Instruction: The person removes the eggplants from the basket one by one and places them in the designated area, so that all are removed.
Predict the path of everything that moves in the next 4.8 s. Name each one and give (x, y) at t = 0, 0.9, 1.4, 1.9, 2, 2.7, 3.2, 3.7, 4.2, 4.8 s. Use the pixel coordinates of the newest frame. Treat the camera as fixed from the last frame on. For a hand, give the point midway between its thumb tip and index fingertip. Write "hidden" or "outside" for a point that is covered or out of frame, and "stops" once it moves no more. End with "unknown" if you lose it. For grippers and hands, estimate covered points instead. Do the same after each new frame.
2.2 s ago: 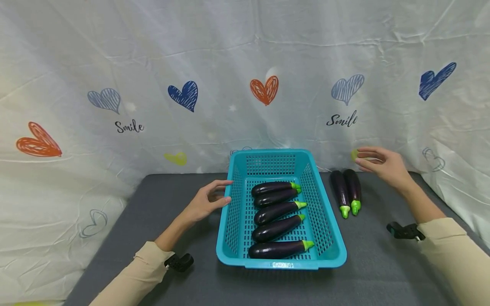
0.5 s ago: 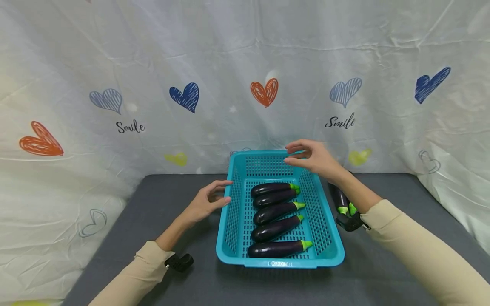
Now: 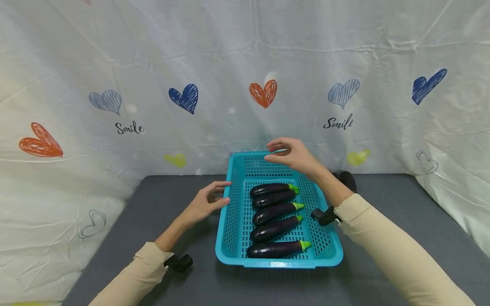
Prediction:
dark purple eggplant: (272, 190) (272, 190) (272, 190) (269, 187) (269, 187) (267, 181) (266, 170) (260, 162) stops
right hand: (266, 153) (259, 173) (258, 182) (256, 186) (256, 186) (256, 183) (254, 171) (250, 156) (249, 151) (254, 147)

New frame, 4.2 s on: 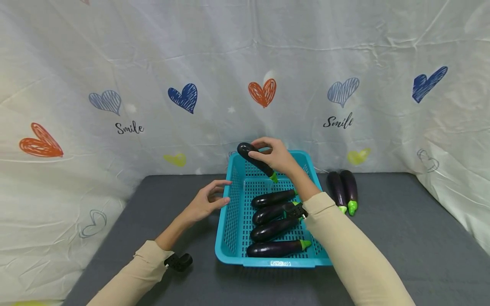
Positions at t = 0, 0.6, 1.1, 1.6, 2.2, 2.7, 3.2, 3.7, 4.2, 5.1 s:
dark purple eggplant: (256, 160) (259, 160) (268, 157) (279, 157) (292, 156) (300, 159) (303, 162) (316, 164) (331, 161) (352, 168)
right hand: (249, 150) (253, 147) (262, 142) (273, 138) (289, 133) (298, 135) (302, 140) (316, 142) (334, 139) (356, 147)

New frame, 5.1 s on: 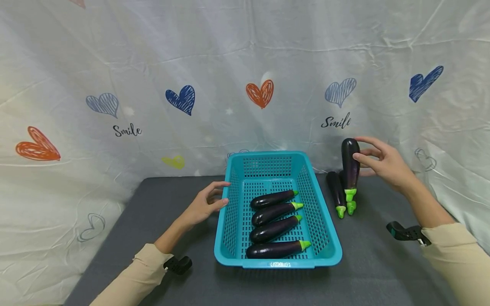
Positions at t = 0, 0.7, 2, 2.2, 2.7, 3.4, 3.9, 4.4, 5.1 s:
dark purple eggplant: (351, 167) (362, 178) (370, 188) (369, 188) (366, 188) (361, 189) stops
right hand: (354, 147) (366, 156) (370, 174) (369, 175) (365, 177) (363, 181) (362, 180) (369, 172) (356, 159)

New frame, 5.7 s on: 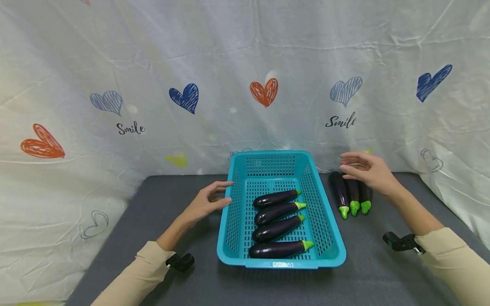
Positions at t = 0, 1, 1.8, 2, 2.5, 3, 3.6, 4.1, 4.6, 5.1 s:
right hand: (341, 163) (306, 170) (265, 166) (257, 166) (251, 164) (258, 172) (258, 186) (256, 195) (257, 201) (256, 190)

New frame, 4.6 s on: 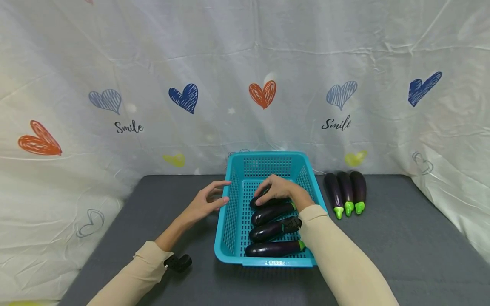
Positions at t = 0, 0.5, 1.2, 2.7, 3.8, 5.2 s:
dark purple eggplant: (270, 201) (270, 193) (270, 181) (273, 164) (286, 167) (314, 162)
right hand: (254, 201) (253, 190) (255, 170) (269, 144) (285, 140) (317, 143)

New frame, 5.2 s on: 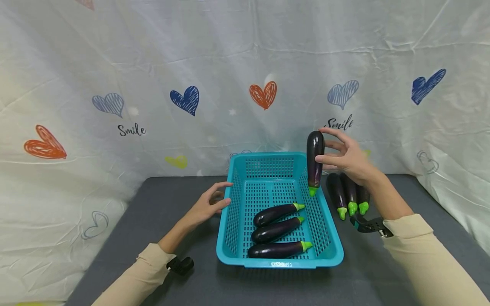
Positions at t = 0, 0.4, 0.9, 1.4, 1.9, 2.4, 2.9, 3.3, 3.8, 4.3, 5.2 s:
dark purple eggplant: (315, 162) (333, 162) (348, 168) (364, 181) (376, 188) (381, 193) stops
right hand: (318, 144) (336, 144) (352, 150) (367, 163) (376, 172) (382, 176) (383, 178) (382, 179) (380, 179) (378, 180) (386, 176)

